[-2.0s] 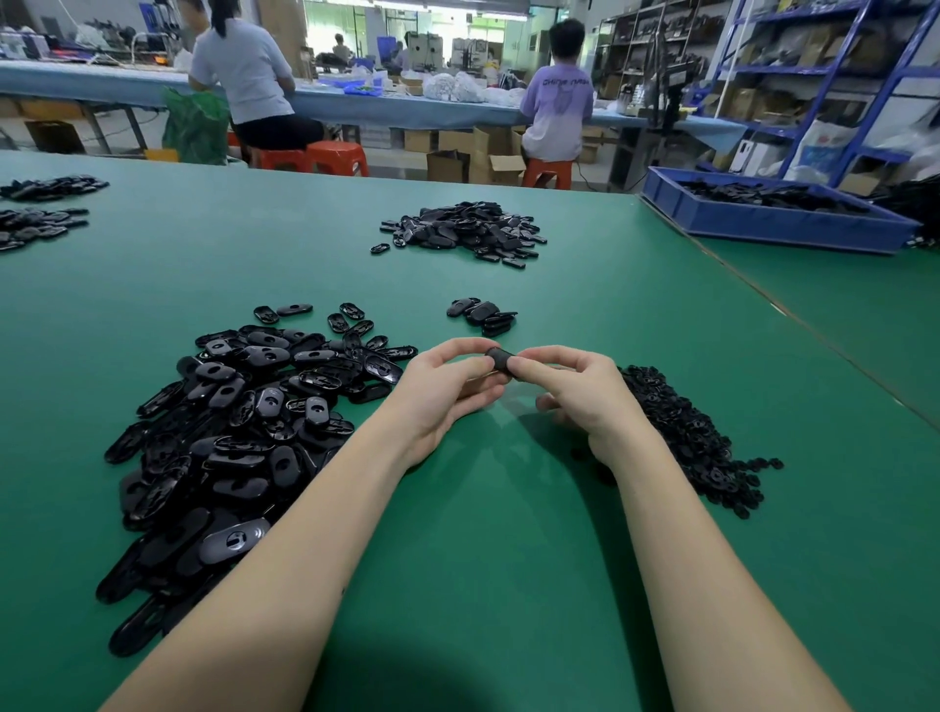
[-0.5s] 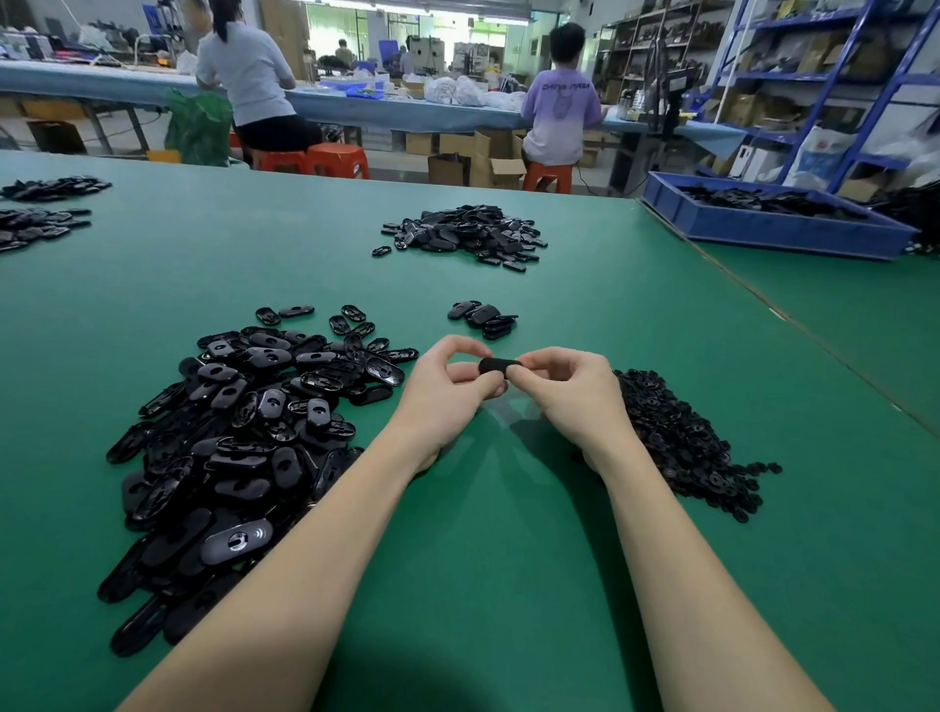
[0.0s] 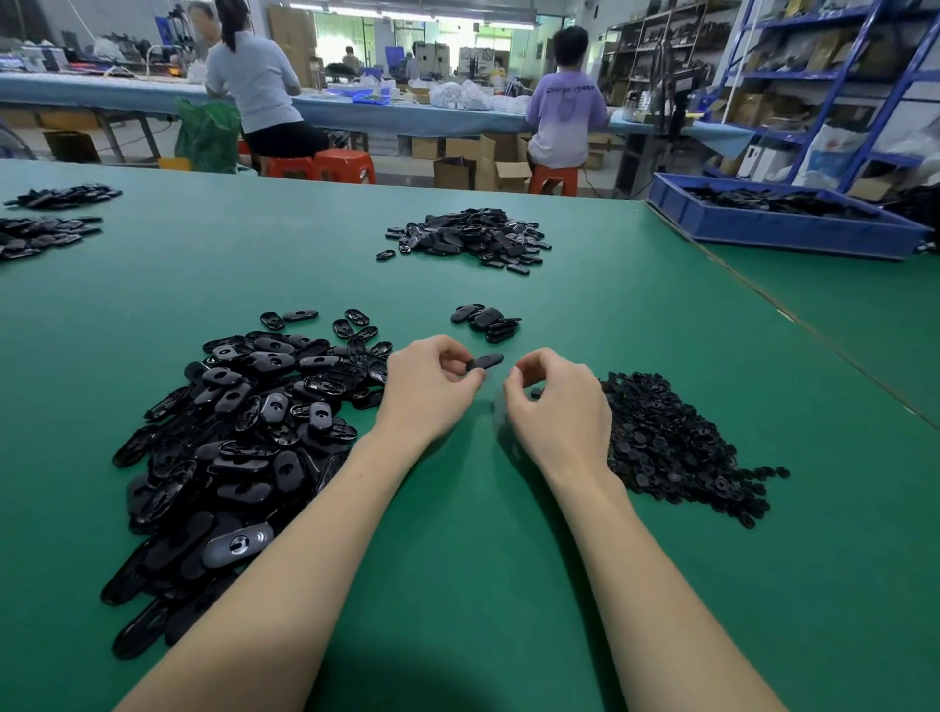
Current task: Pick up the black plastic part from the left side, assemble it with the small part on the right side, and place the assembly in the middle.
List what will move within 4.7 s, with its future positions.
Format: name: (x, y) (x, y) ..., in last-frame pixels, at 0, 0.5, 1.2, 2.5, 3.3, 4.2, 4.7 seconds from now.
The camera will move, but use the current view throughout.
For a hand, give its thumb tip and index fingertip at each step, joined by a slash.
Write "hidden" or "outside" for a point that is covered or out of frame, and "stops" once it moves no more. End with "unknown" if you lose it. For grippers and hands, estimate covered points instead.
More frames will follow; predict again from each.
black oval plastic shell: (486, 361) (479, 300) hidden hidden hidden hidden hidden
black oval plastic shell: (402, 358) (402, 358) (402, 358) (413, 351) (491, 365) (467, 357) (478, 354)
small black round insert: hidden hidden hidden hidden (519, 384) (509, 392) (494, 360)
left hand: (479, 369)/(474, 363) (474, 302)/(470, 308) (500, 352)/(486, 344) (398, 352)/(409, 347) (483, 377)/(482, 368) (467, 359)/(465, 345) (478, 357)/(472, 343)
right hand: (516, 368)/(518, 374) (522, 369)/(521, 378) (512, 363)/(515, 381) (503, 371)/(502, 391) (533, 377)/(520, 364) (515, 384)/(510, 386) (498, 361)/(496, 351)

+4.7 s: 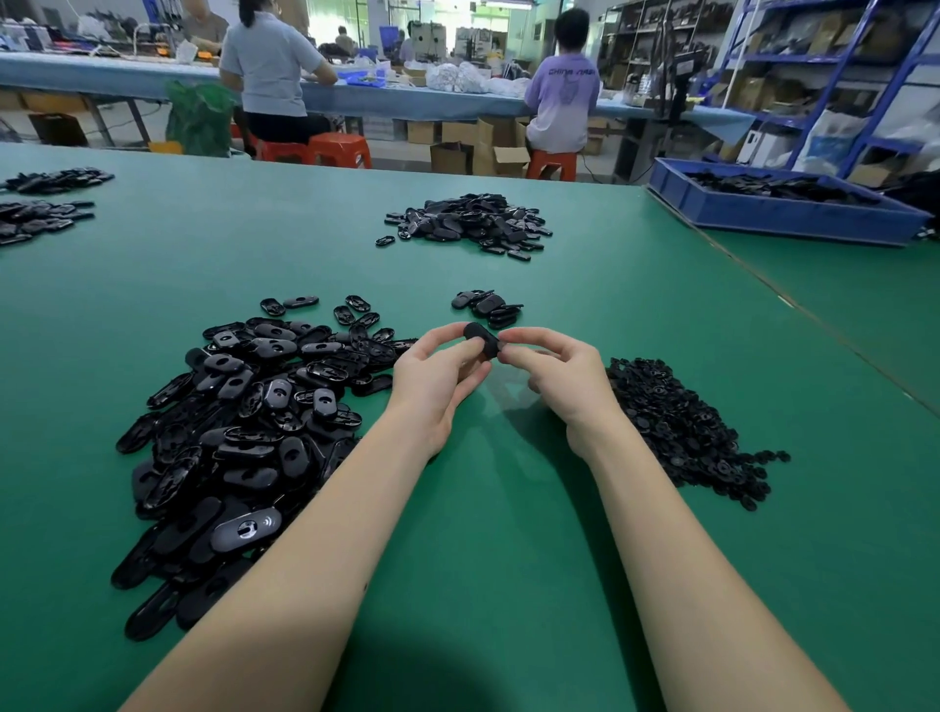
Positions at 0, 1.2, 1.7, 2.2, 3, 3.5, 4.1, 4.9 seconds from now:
black oval plastic shell: (482, 341) (496, 341) (501, 345) (497, 350) (503, 358) (506, 360) (493, 346) (484, 295)
left hand: (482, 344)/(475, 330) (490, 347)/(497, 333) (491, 352)/(500, 339) (493, 359)/(496, 342) (505, 369)/(505, 357) (506, 373)/(508, 362) (491, 351)/(489, 340) (481, 278)/(465, 281)
right hand: (502, 348)/(500, 337) (506, 341)/(506, 344) (501, 347)/(520, 348) (502, 355)/(510, 354) (506, 366)/(523, 368) (510, 369)/(530, 370) (511, 340)/(524, 341) (495, 349)/(505, 352)

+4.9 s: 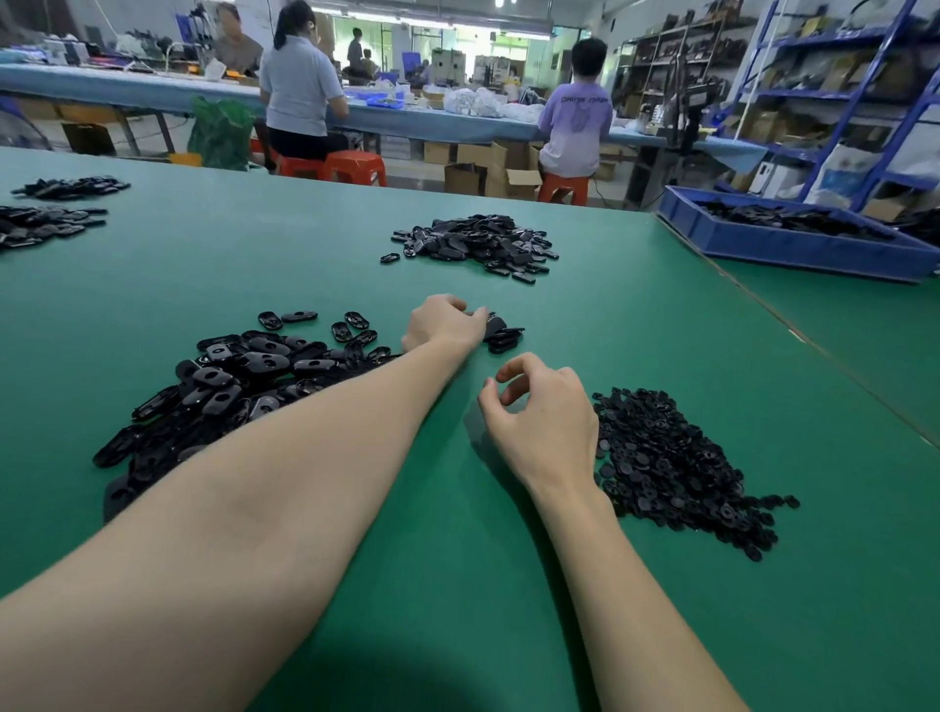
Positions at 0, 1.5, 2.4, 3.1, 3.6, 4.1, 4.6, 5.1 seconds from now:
black oval plastic shell: (361, 338) (415, 307) (499, 385) (507, 383) (494, 373) (493, 371) (499, 370) (502, 370)
small black round insert: hidden hidden (576, 406) (572, 412) (502, 372) (502, 375) (511, 371) hidden
left hand: (482, 299)/(465, 302) (415, 309)/(427, 302) (515, 392)/(508, 373) (499, 390)/(495, 382) (493, 369)/(481, 357) (484, 368)/(481, 357) (487, 370)/(488, 356) (494, 372)/(499, 358)
right hand: (491, 375)/(501, 378) (498, 385)/(499, 392) (595, 395)/(578, 387) (584, 412)/(573, 409) (507, 367)/(509, 371) (505, 373)/(509, 374) (514, 372)/(517, 368) (505, 372)/(513, 373)

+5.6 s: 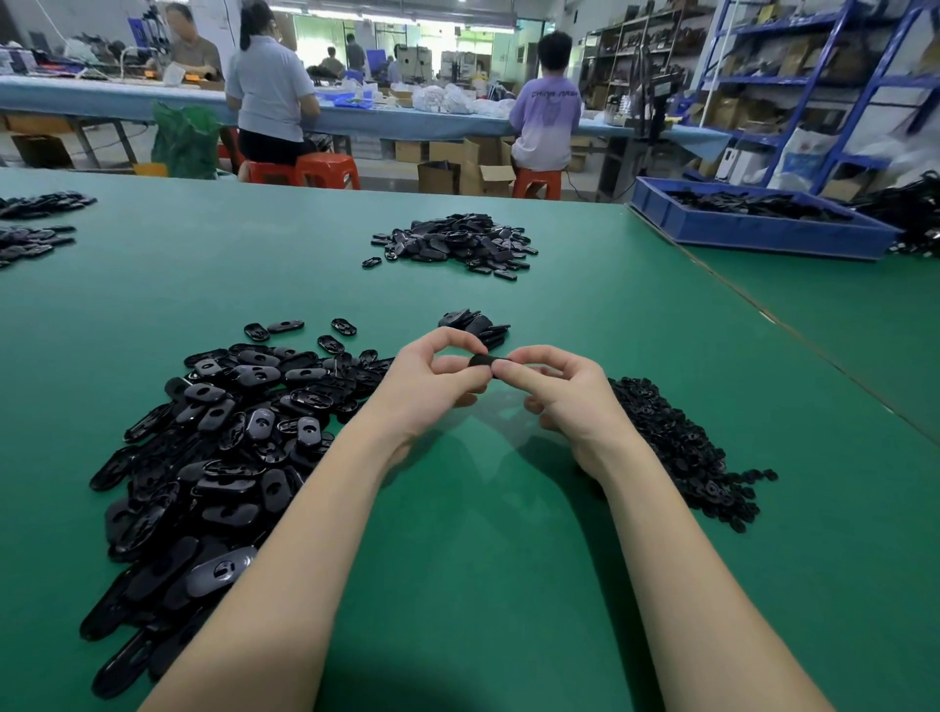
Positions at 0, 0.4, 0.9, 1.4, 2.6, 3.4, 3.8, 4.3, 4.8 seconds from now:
black oval plastic shell: (485, 361) (484, 369) (484, 374) (486, 370) (473, 319) hidden hidden hidden hidden
black oval plastic shell: (344, 327) (344, 327) (344, 327) (344, 327) (344, 327) hidden hidden (461, 346) (487, 369)
left hand: (489, 372)/(487, 354) (483, 375)/(480, 362) (483, 385)/(478, 371) (484, 382)/(480, 368) (481, 315)/(463, 319) (358, 333)/(342, 323) (351, 326)/(342, 327) (461, 340)/(465, 338) (470, 380)/(474, 360)
right hand: (492, 364)/(507, 367) (497, 373)/(503, 373) (492, 379)/(501, 383) (493, 375)/(505, 379) (501, 386)/(503, 394) (494, 392)/(500, 402) (492, 391)/(498, 400) (502, 389)/(495, 395) (583, 381)/(552, 383)

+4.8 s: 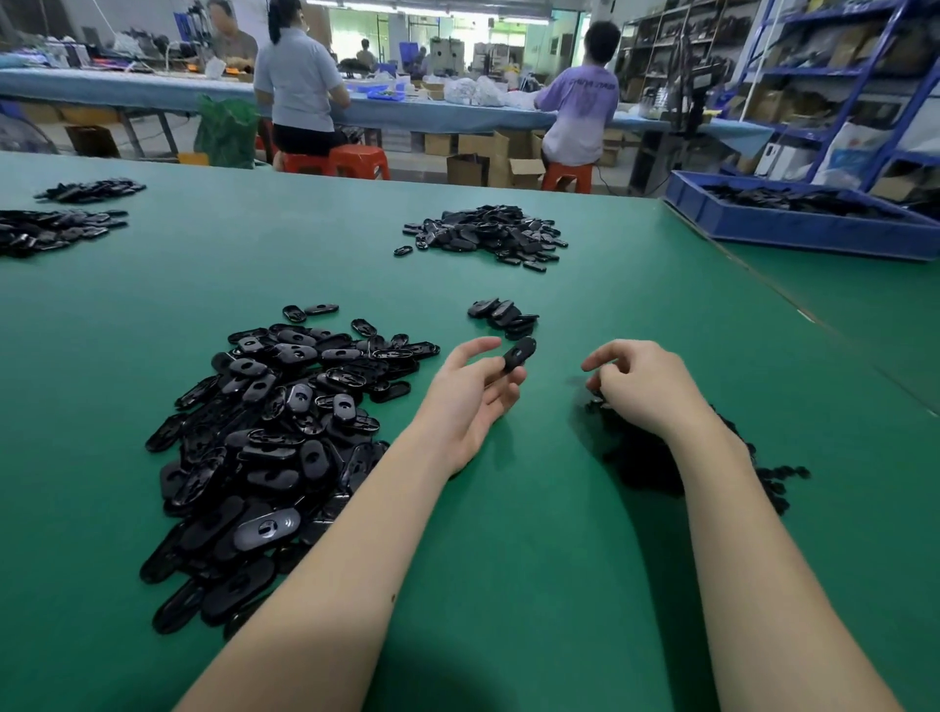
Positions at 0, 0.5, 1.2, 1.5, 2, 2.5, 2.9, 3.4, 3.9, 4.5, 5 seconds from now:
black oval plastic shell: (517, 355) (532, 363) (529, 363) (532, 362) (532, 362) (537, 365) (515, 362) (516, 365) (510, 361) (513, 314) hidden
small black round insert: hidden (585, 400) (545, 368) (545, 362) hidden hidden hidden hidden hidden hidden hidden
left hand: (500, 365)/(504, 346) (514, 369)/(530, 357) (509, 370)/(528, 353) (515, 364)/(523, 354) (522, 362)/(531, 352) (522, 366)/(531, 357) (511, 368)/(506, 357) (513, 372)/(506, 362) (506, 371)/(503, 354) (522, 309)/(507, 305) (448, 306)/(443, 295)
right hand: (613, 371)/(581, 371) (595, 401)/(589, 402) (550, 367)/(549, 358) (551, 361)/(550, 357) (541, 362)/(544, 361) (543, 361)/(553, 360) (521, 369)/(530, 365) (522, 371)/(536, 370) (527, 353)/(537, 345) (522, 372)/(520, 377) (514, 385)/(516, 392)

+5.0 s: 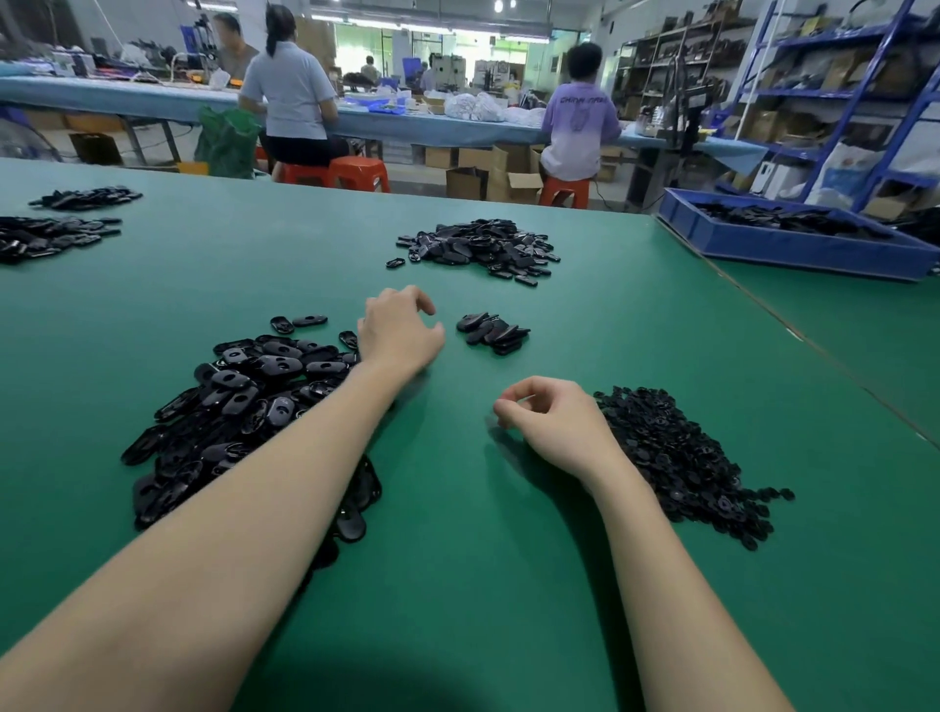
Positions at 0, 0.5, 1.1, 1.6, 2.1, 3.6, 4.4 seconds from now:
black oval plastic shell: (350, 339) (398, 340) (467, 342) (507, 384) (507, 386) (504, 369) (504, 371)
small black round insert: hidden hidden hidden hidden (576, 406) (522, 367) (515, 368)
left hand: (435, 320)/(431, 308) (353, 343)/(360, 331) (453, 336)/(465, 332) (491, 398)/(503, 378) (493, 396)/(509, 366) (496, 376)/(489, 367) (500, 378)/(495, 368)
right hand: (498, 401)/(501, 408) (496, 404)/(499, 414) (497, 404)/(499, 412) (584, 397)/(567, 387) (590, 412)/(577, 407) (529, 366)/(512, 361) (518, 371)/(518, 368)

